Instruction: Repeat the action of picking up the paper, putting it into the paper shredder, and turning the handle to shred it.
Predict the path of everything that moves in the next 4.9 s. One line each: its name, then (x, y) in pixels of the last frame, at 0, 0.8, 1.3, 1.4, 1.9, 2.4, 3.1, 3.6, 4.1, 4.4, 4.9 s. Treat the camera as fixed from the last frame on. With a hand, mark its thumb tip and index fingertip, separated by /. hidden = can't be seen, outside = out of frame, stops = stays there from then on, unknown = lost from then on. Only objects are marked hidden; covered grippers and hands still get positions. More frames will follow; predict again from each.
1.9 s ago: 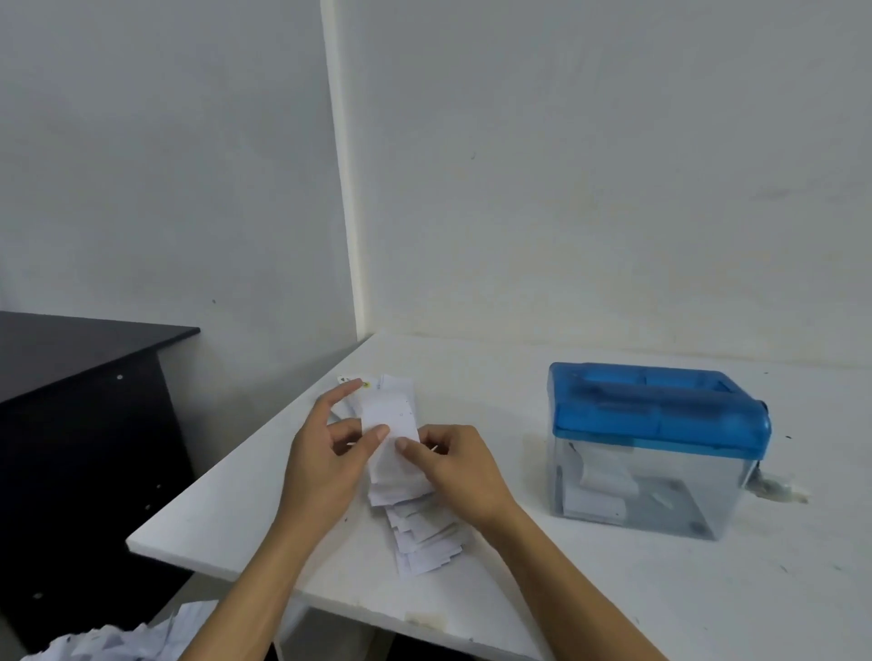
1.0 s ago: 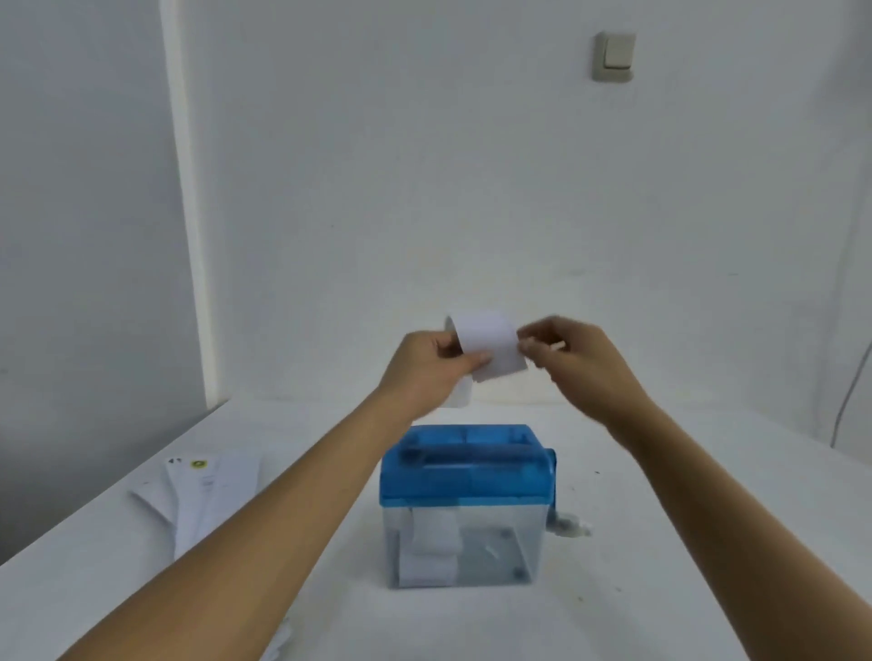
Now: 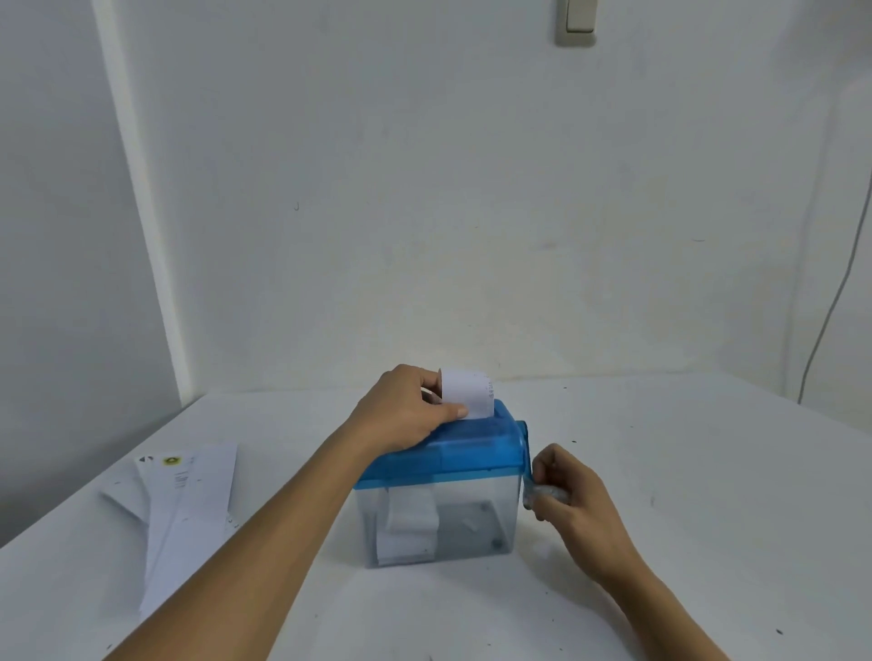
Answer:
white paper strip with brown logo: (467, 393) (472, 393) (471, 401) (472, 399) (472, 406) (473, 408) (475, 401) (474, 388) (473, 364) (478, 342) (476, 355)
left hand: (464, 408)/(457, 403) (492, 410)/(461, 407) (499, 414)/(458, 424) (500, 414)/(461, 423) (511, 460)/(479, 421) (512, 460)/(472, 429) (508, 462)/(473, 432) (515, 458)/(473, 429) (513, 465)/(479, 424) (514, 464)/(482, 420) (515, 458)/(476, 403)
right hand: (531, 501)/(539, 491) (539, 488)/(545, 494) (546, 375)/(543, 401) (536, 349)/(531, 381) (528, 442)/(526, 469) (541, 484)/(558, 509) (521, 350)/(525, 381) (544, 466)/(551, 526) (533, 362)/(545, 412) (520, 351)/(530, 374) (534, 451)/(537, 509)

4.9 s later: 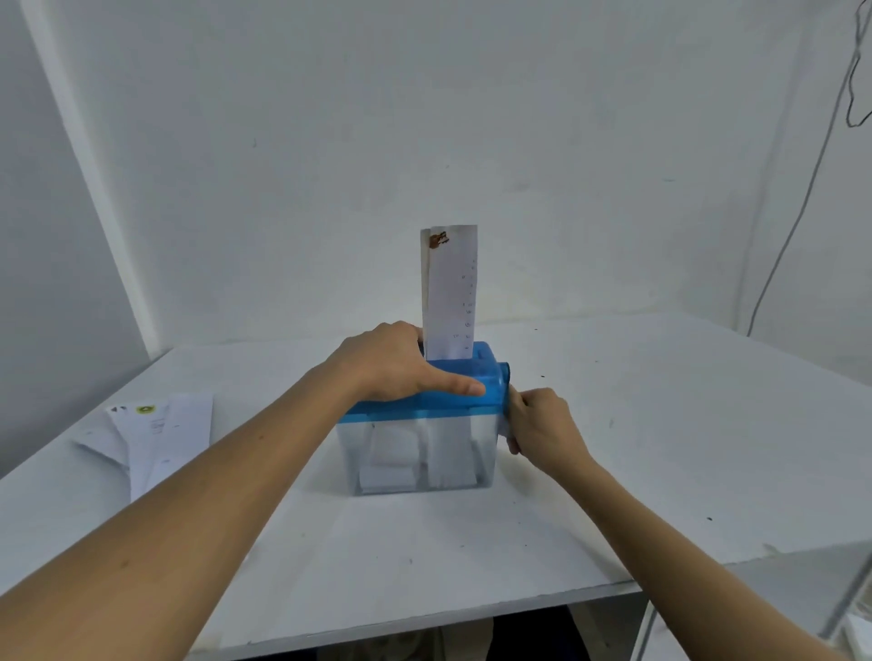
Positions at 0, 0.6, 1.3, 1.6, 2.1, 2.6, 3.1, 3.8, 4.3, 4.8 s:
white paper strip with brown logo: (448, 293) (449, 303) (449, 318) (447, 323) (455, 336) (451, 347) (452, 352) hidden hidden hidden
left hand: (486, 384)/(449, 340) (487, 387)/(451, 341) (487, 396)/(455, 351) (491, 402)/(435, 375) (487, 404)/(444, 374) (488, 401)/(435, 372) (485, 398)/(446, 352) (488, 400)/(451, 359) (488, 400)/(454, 354) (478, 342)/(445, 329)
right hand: (505, 382)/(507, 432) (499, 298)/(514, 332) (501, 386)/(496, 418) (508, 405)/(544, 449) (488, 300)/(497, 323) (511, 387)/(531, 449) (496, 293)/(513, 335) (514, 420)/(524, 448) (498, 303)/(505, 325) (520, 366)/(507, 366)

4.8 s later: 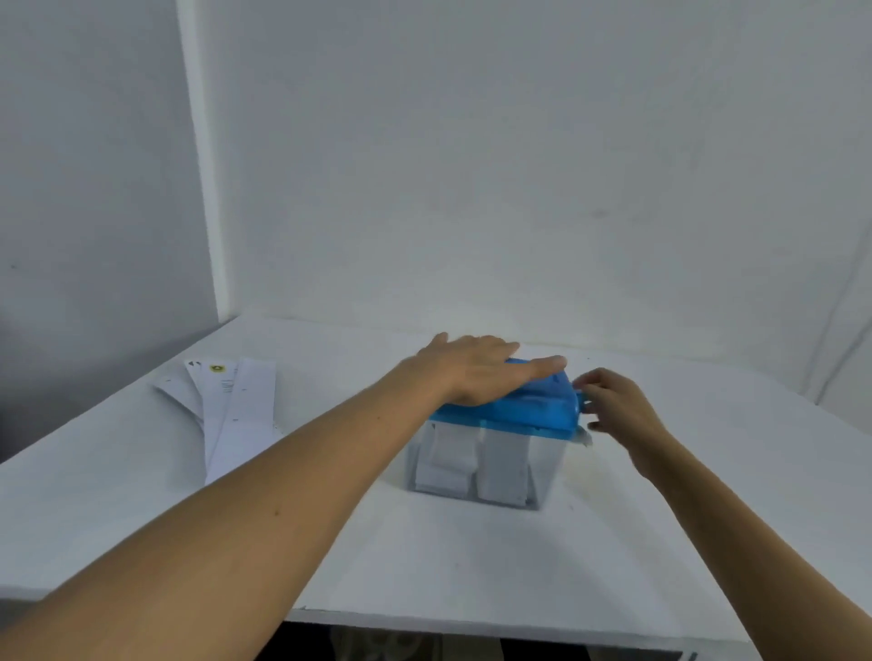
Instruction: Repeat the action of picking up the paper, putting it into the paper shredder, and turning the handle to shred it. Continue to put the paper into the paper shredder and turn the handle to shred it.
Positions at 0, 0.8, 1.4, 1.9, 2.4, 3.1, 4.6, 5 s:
plain white paper strip: (247, 416) (247, 416) (252, 431) (272, 424) (332, 306) (476, 332) (469, 344) (468, 346)
left hand: (558, 366)/(517, 345) (204, 417)/(217, 428) (220, 428)/(205, 461) (199, 404)/(196, 433) (326, 289)/(329, 279) (464, 345)/(471, 317) (461, 353)/(453, 293) (452, 356)/(450, 308)
right hand: (585, 396)/(571, 393) (306, 419)/(280, 419) (244, 452)/(282, 413) (278, 417)/(279, 410) (357, 295)/(345, 306) (490, 339)/(490, 352) (503, 333)/(499, 324) (599, 472)/(572, 405)

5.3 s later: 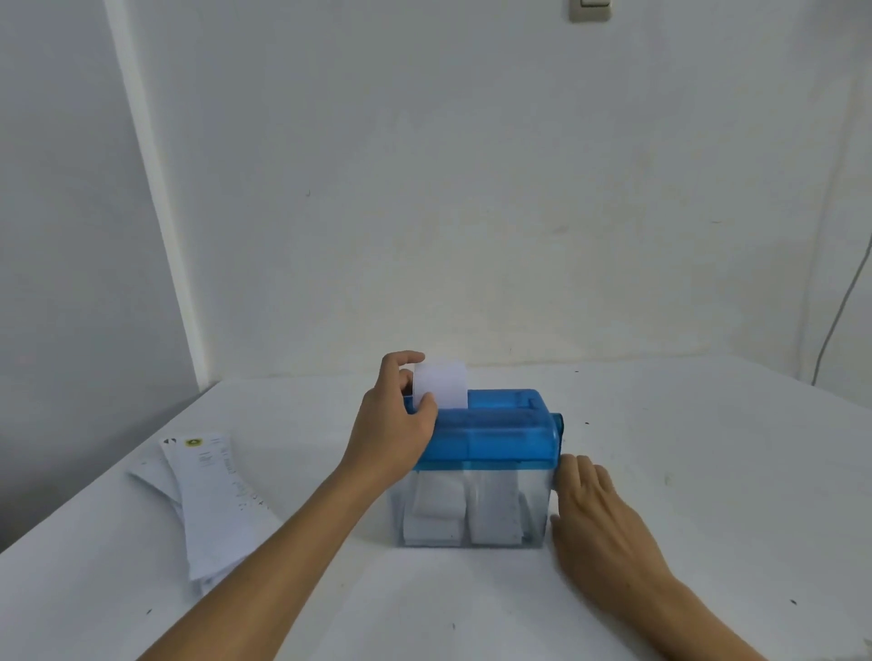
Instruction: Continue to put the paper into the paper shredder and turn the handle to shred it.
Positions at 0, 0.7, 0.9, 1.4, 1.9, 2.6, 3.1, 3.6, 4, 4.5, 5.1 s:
plain white paper strip: (440, 384) (440, 391) (441, 389) (440, 388) (443, 380) (422, 334) (425, 339) (427, 339) (425, 347) (440, 359) (436, 378)
blue-lidded hand-crank paper shredder: (474, 467) (472, 466) (473, 466) (472, 466) (472, 469) (456, 439) (460, 452) (466, 454) (461, 458) (473, 466) (470, 466)
left hand: (429, 393)/(421, 357) (501, 427)/(424, 340) (501, 427)/(424, 340) (498, 429)/(415, 336) (495, 431)/(426, 345) (481, 400)/(404, 325) (479, 417)/(401, 318) (448, 431)/(423, 386) (440, 427)/(416, 391) (447, 438)/(427, 395) (455, 436)/(424, 394)
right hand: (563, 509)/(545, 476) (534, 364)/(575, 387) (521, 351)/(544, 365) (565, 464)/(571, 502) (556, 347)/(561, 365) (549, 414)/(554, 451) (559, 338)/(568, 349) (549, 414)/(547, 452) (558, 458)/(573, 497) (564, 341)/(570, 354) (574, 441)/(585, 491)

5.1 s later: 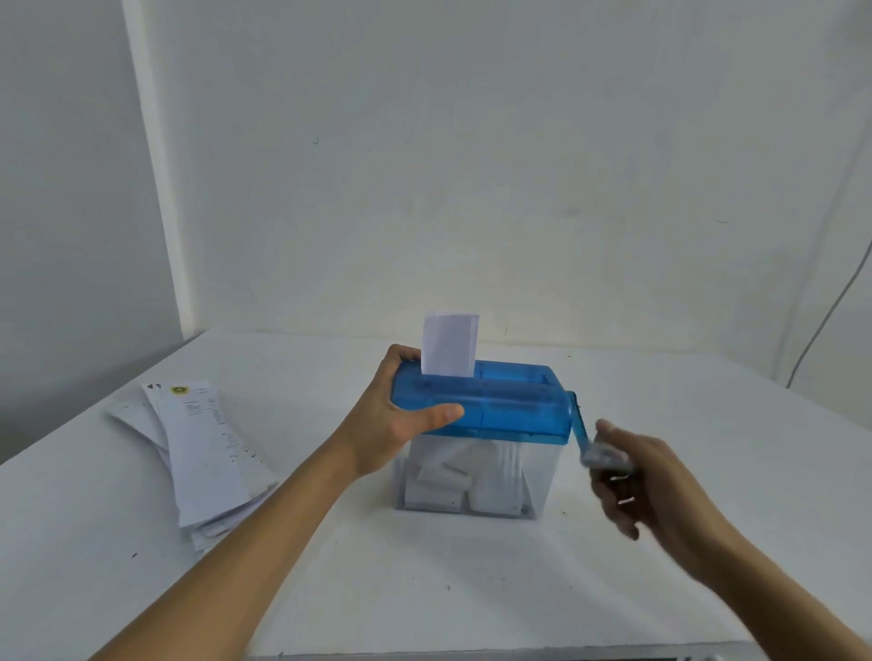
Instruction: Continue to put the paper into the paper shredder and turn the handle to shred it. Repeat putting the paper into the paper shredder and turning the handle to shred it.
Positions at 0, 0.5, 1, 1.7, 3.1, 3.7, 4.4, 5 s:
plain white paper strip: (450, 346) (448, 354) (447, 366) hidden hidden hidden hidden hidden
printed paper strip with yellow emblem: (200, 454) (200, 454) (200, 454) (200, 454) (200, 454) (190, 452) (253, 442) (259, 408)
left hand: (465, 406)/(433, 362) (456, 410)/(434, 367) (461, 409)/(431, 364) (458, 412)/(434, 367) (403, 420)/(371, 362) (173, 464)/(163, 517) (183, 473)/(173, 491) (230, 394)/(250, 397)
right hand: (588, 421)/(591, 470) (585, 325)/(585, 330) (564, 428)/(563, 479) (585, 322)/(587, 338) (517, 405)/(507, 392) (187, 479)/(226, 454) (253, 452)/(256, 426) (263, 401)/(238, 393)

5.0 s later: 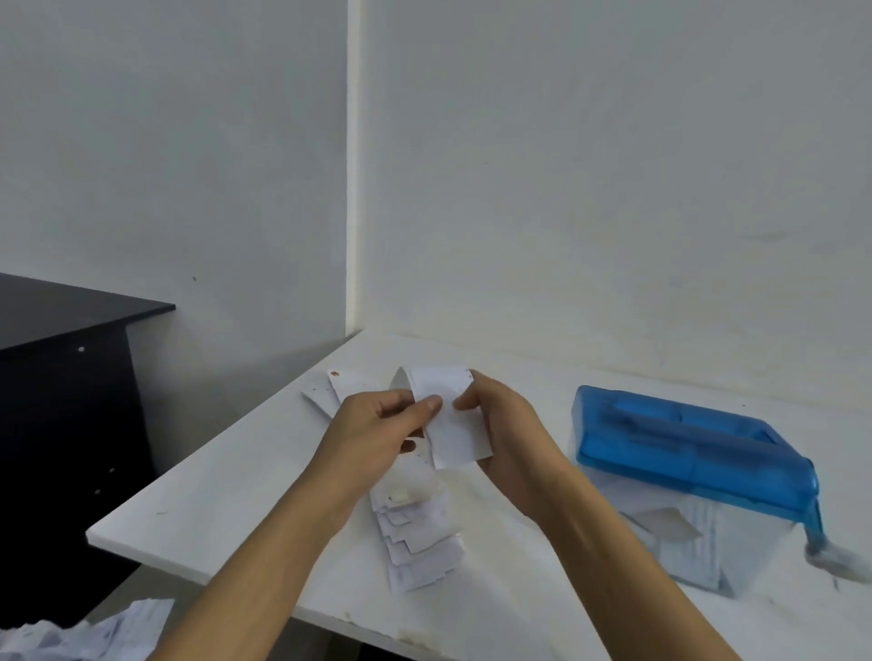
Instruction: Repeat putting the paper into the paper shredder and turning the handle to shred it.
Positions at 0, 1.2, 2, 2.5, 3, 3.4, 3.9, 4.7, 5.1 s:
printed paper strip with yellow emblem: (450, 413) (647, 376) (642, 380) (644, 386) (648, 388) (636, 391) (647, 394) (653, 389) (654, 352)
blue-lidded hand-crank paper shredder: (685, 487) (685, 487) (685, 487) (703, 499) (687, 496) (689, 495) (700, 499) stops
left hand: (431, 396)/(444, 401) (633, 388)/(641, 375) (628, 392)/(630, 394) (633, 394)/(639, 386) (695, 421)/(651, 389) (719, 454)/(648, 385) stops
right hand: (457, 407)/(435, 395) (672, 396)/(669, 404) (852, 594)/(821, 518) outside (804, 384)/(805, 403) (802, 517)/(782, 569) (871, 414)/outside (859, 528)/(850, 600) outside/(871, 398)

